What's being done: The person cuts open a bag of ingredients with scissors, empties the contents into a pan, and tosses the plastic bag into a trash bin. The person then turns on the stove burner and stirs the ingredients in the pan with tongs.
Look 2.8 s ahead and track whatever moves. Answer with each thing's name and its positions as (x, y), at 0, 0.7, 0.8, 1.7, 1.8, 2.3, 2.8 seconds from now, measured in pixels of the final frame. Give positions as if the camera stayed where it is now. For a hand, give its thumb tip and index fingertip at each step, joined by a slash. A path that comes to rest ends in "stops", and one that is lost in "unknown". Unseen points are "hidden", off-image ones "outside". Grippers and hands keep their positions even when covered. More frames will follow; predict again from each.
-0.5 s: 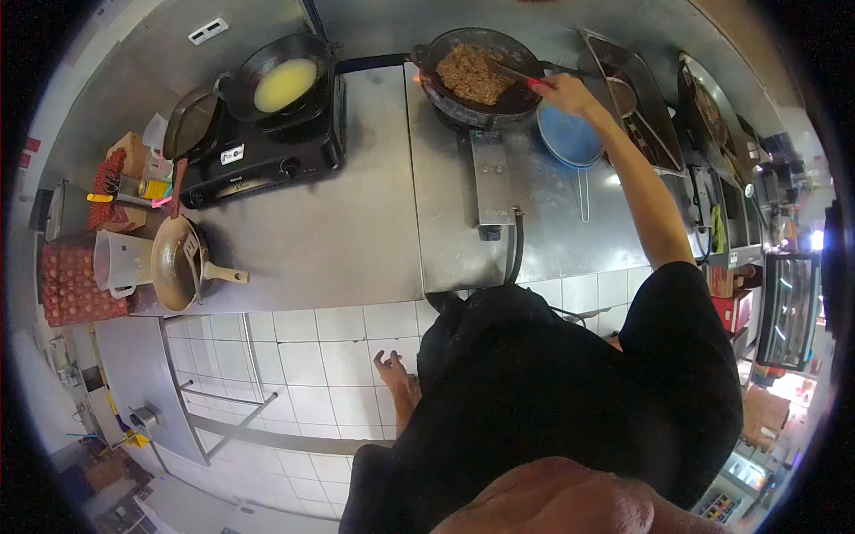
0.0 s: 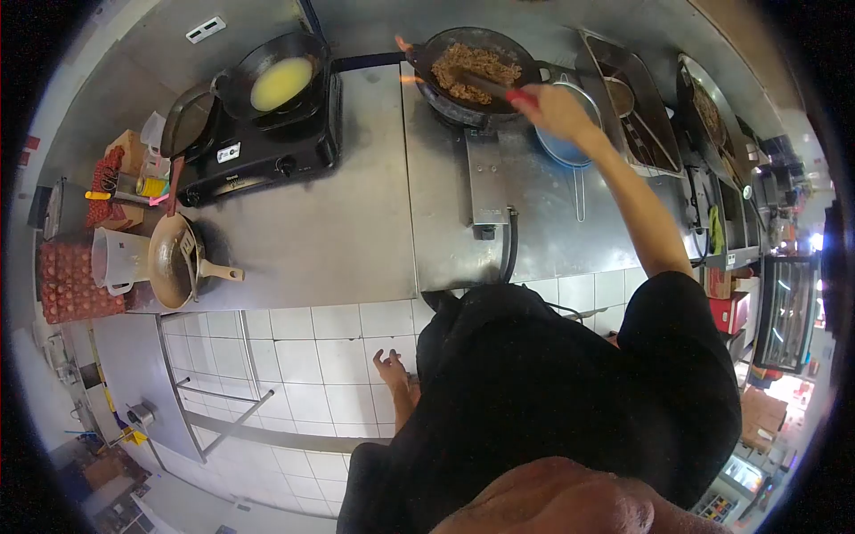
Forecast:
metal tongs with red handles: (497, 89) (516, 72) (527, 79) (511, 103) (510, 113) (526, 130) (675, 175)
left hand: (392, 351)/(382, 350) (388, 352)/(377, 352) (391, 353)/(380, 352) (396, 350)/(384, 349) (396, 351)/(386, 350) (403, 351)/(391, 349) (462, 339)/(451, 337)
right hand: (517, 101)/(526, 93) (532, 87)/(541, 80) (538, 90)/(546, 83) (534, 127)/(541, 122) (532, 146)/(541, 141) (543, 162)/(550, 158) (672, 193)/(681, 185)

